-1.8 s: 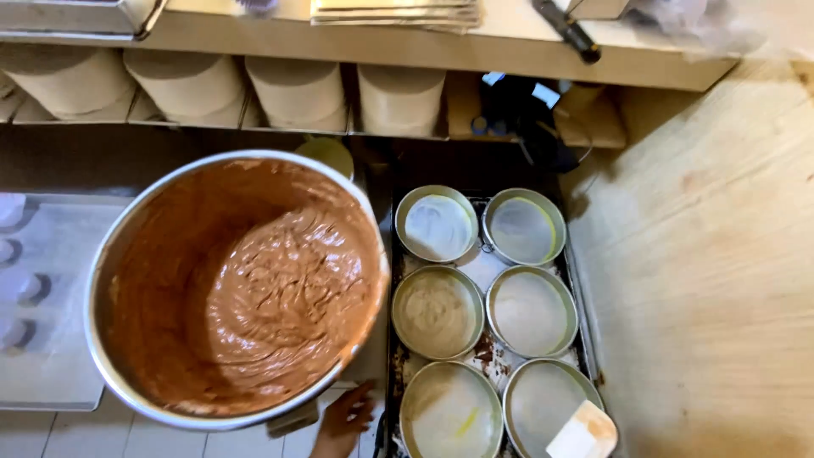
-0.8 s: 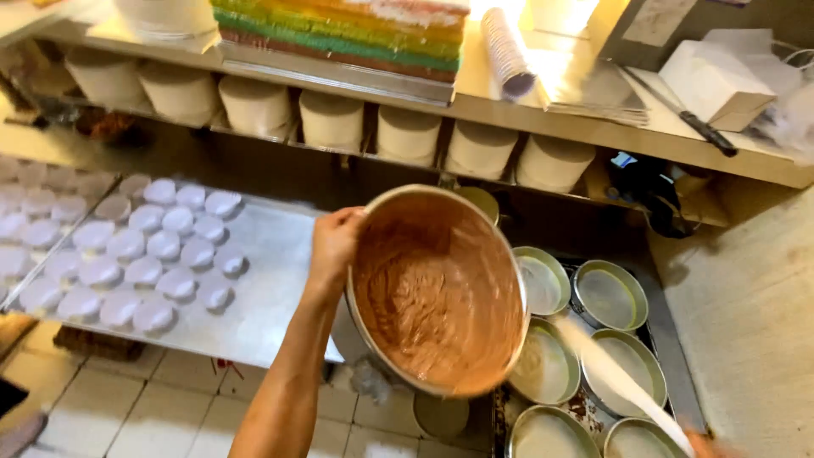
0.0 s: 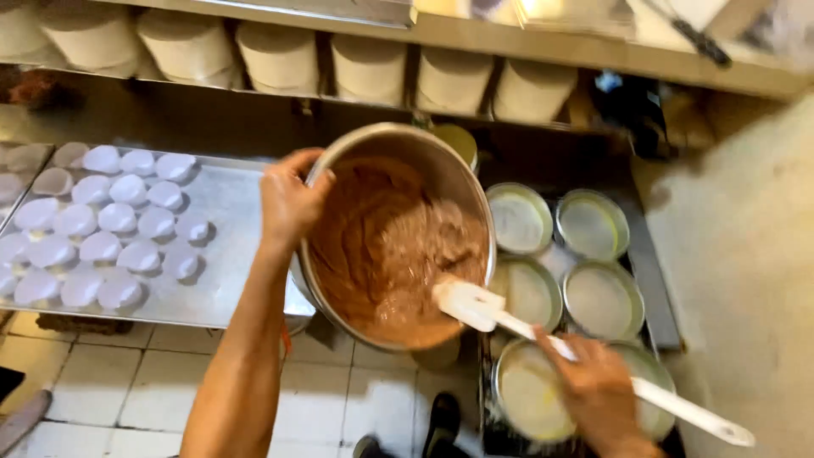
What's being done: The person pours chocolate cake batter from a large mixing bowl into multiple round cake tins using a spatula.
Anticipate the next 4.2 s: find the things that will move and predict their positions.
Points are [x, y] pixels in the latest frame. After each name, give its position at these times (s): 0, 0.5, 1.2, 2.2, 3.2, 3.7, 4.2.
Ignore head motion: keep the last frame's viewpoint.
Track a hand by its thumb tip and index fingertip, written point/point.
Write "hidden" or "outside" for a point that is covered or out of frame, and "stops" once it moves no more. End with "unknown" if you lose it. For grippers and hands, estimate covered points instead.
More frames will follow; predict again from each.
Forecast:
large steel mixing bowl of chocolate batter: [396, 237] [406, 253] [452, 287] [437, 293] [453, 255] [446, 268] [446, 269]
long white spatula: [579, 356] [483, 377] [469, 386] [452, 333] [455, 242] [464, 251] [465, 249]
left hand: [328, 172]/[324, 155] [330, 180]/[330, 175] [378, 241]/[374, 223] [361, 249]/[351, 231] [394, 205]/[386, 189] [396, 210]/[386, 193] [403, 207]/[395, 190]
right hand: [571, 364]/[536, 322] [486, 399]/[479, 377] [449, 346]/[429, 326] [430, 271]/[414, 281] [412, 236]/[415, 240] [406, 251]/[394, 247] [431, 254]/[424, 245]

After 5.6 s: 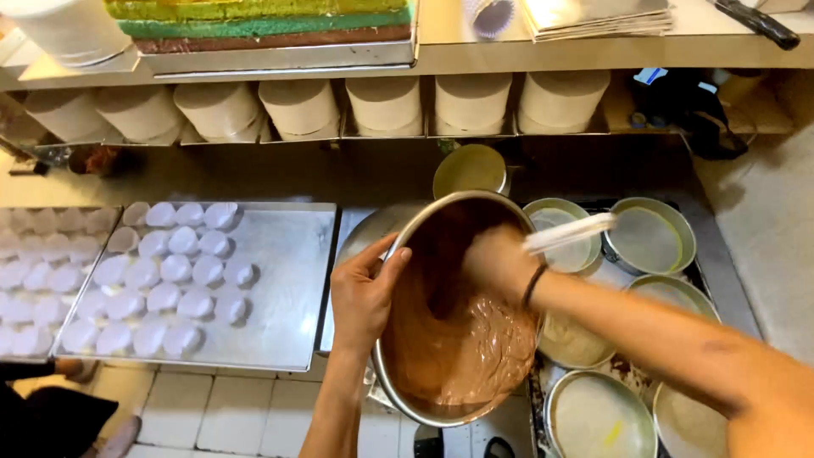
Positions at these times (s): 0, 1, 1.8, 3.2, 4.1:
large steel mixing bowl of chocolate batter: [450, 307] [435, 291] [437, 298] [431, 282] [408, 276]
long white spatula: [537, 242] [586, 254] [556, 242] [583, 306] [601, 329]
left hand: [405, 254]/[396, 238] [364, 243]/[357, 225] [366, 249]/[356, 230] [361, 230]/[355, 215] [324, 232]/[317, 218]
right hand: [478, 307]/[482, 301] [497, 298]/[515, 299] [473, 301]/[452, 295] [537, 319]/[537, 311] [571, 316]/[573, 325]

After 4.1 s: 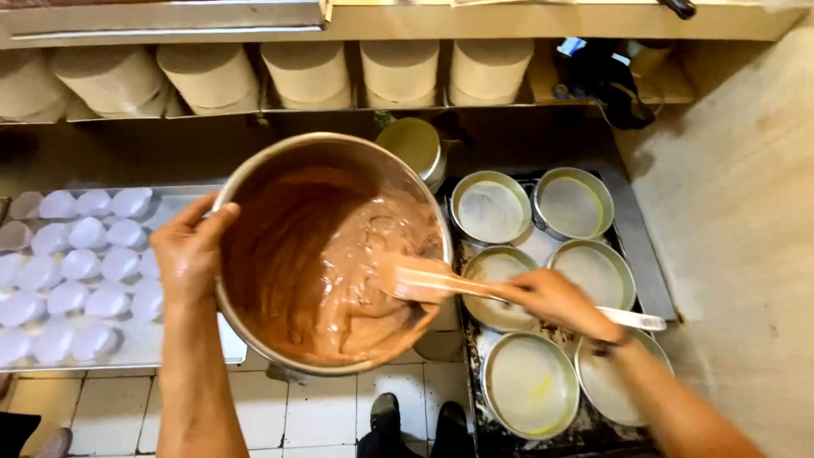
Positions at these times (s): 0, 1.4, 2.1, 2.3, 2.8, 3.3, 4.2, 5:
large steel mixing bowl of chocolate batter: [333, 253] [381, 269] [374, 276] [384, 275] [398, 261] [386, 257] [395, 263] [422, 270]
long white spatula: [521, 296] [573, 285] [512, 323] [481, 375] [521, 331] [652, 247] [588, 290] [488, 377]
left hand: [235, 209]/[228, 195] [330, 198]/[323, 180] [352, 196]/[353, 174] [361, 195]/[358, 179] [370, 171]/[364, 158] [337, 177]/[327, 162] [342, 191]/[332, 174] [393, 193]/[388, 174]
right hand: [494, 286]/[498, 294] [523, 266]/[518, 247] [506, 348]/[503, 330] [474, 378]/[472, 362] [536, 341]/[521, 326] [652, 257]/[658, 249] [578, 289]/[566, 274] [489, 373]/[480, 365]

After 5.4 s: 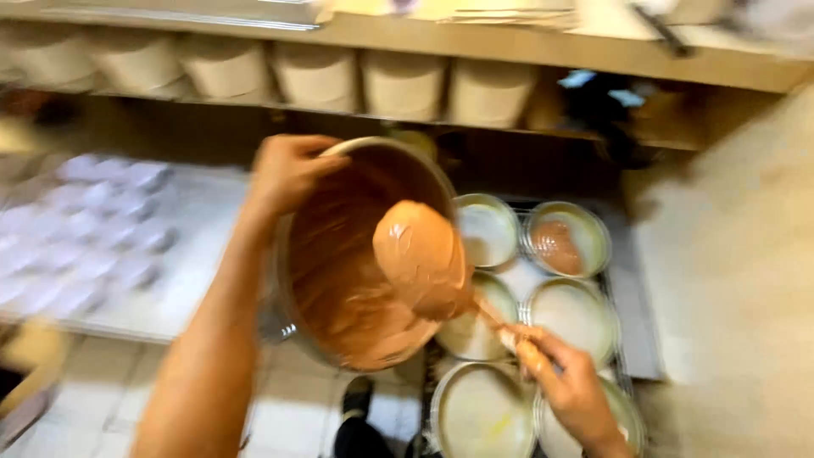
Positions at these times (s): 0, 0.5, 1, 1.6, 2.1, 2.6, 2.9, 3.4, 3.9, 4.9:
large steel mixing bowl of chocolate batter: [366, 253] [358, 238] [361, 249] [374, 259] [369, 266] [363, 248] [357, 244] [354, 248] [359, 247] [375, 266]
long white spatula: [502, 333] [618, 293] [607, 292] [519, 289] [458, 380] [512, 332] [627, 288] [626, 299] [609, 287] [427, 389]
left hand: [348, 161]/[346, 148] [322, 156]/[317, 140] [324, 154]/[318, 138] [349, 183]/[342, 163] [351, 181]/[347, 159] [350, 158]/[346, 147] [322, 154]/[313, 142] [311, 158]/[303, 144] [317, 163]/[311, 150] [356, 187]/[351, 169]
right hand: [522, 351]/[505, 334] [614, 295]/[615, 282] [615, 292]/[622, 288] [502, 309]/[498, 288] [457, 374]/[446, 356] [529, 345]/[516, 326] [621, 301]/[624, 286] [621, 292]/[626, 278] [619, 304]/[610, 300] [435, 394]/[428, 380]

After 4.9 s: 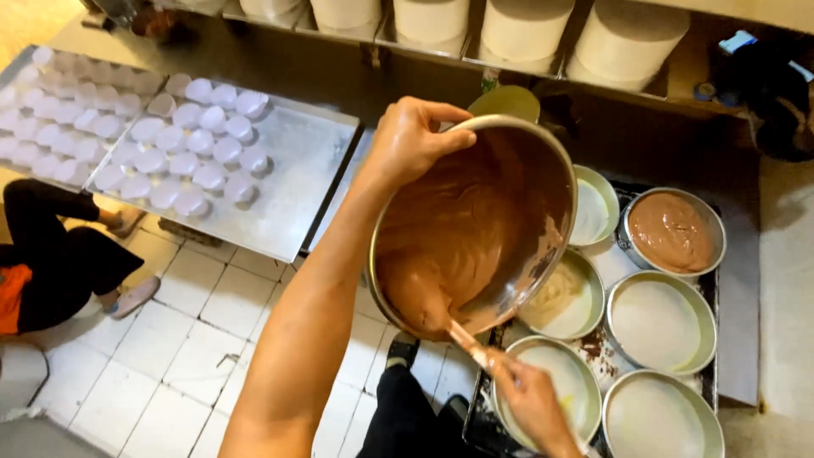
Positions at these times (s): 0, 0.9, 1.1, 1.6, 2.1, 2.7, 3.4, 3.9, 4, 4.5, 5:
large steel mixing bowl of chocolate batter: [471, 228] [459, 200] [463, 202] [460, 215] [456, 243] [461, 240] [462, 211] [467, 204] [460, 225] [464, 237] [453, 250]
long white spatula: [490, 363] [729, 429] [732, 428] [681, 387] [580, 400] [461, 377] [737, 430] [713, 416] [696, 435] [596, 357] [540, 385]
left hand: [469, 142]/[465, 122] [440, 111]/[434, 94] [436, 115]/[429, 97] [427, 124]/[422, 111] [450, 148]/[448, 127] [476, 154]/[478, 133] [451, 116]/[443, 99] [446, 117]/[440, 100] [446, 119]/[440, 103] [457, 146]/[453, 127] [472, 169]/[473, 146]
right hand: [498, 370]/[492, 354] [735, 442]/[744, 435] [751, 435]/[763, 429] [692, 391]/[680, 381] [559, 378]/[549, 362] [471, 391]/[463, 378] [739, 448]/[752, 437] [722, 433]/[728, 429] [720, 440]/[715, 438] [573, 359]/[579, 336] [525, 386]/[527, 372]

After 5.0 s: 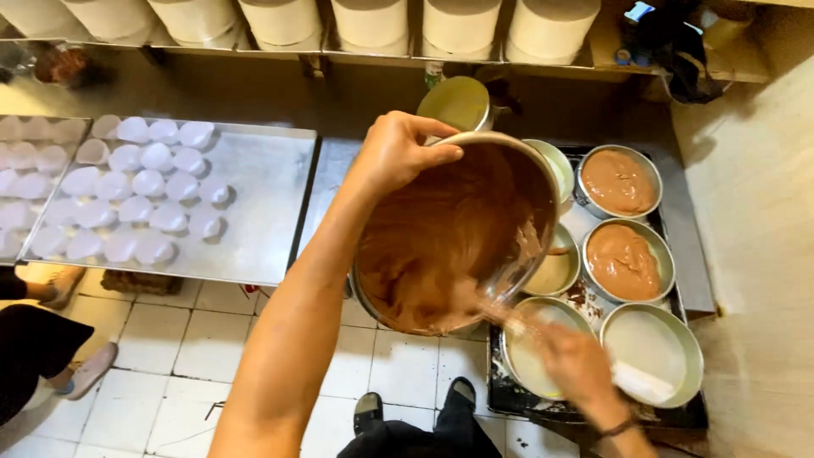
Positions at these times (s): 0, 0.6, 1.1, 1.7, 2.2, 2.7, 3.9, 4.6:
large steel mixing bowl of chocolate batter: [454, 233] [474, 220] [461, 207] [452, 212] [458, 241] [464, 247] [471, 222] [462, 247]
long white spatula: [547, 338] [592, 329] [705, 348] [710, 336] [594, 367] [486, 381] outside [605, 314]
left hand: [457, 155]/[452, 134] [483, 128]/[474, 116] [450, 111]/[441, 98] [426, 126]/[416, 113] [459, 155]/[454, 134] [478, 171]/[476, 149] [463, 129]/[457, 114] [476, 167]/[469, 147]
right hand: [535, 342]/[532, 330] [614, 355]/[596, 335] [690, 342]/[696, 337] [723, 349]/[710, 350] [579, 333]/[574, 307] [486, 375]/[482, 374] outside [578, 317]/[575, 295]

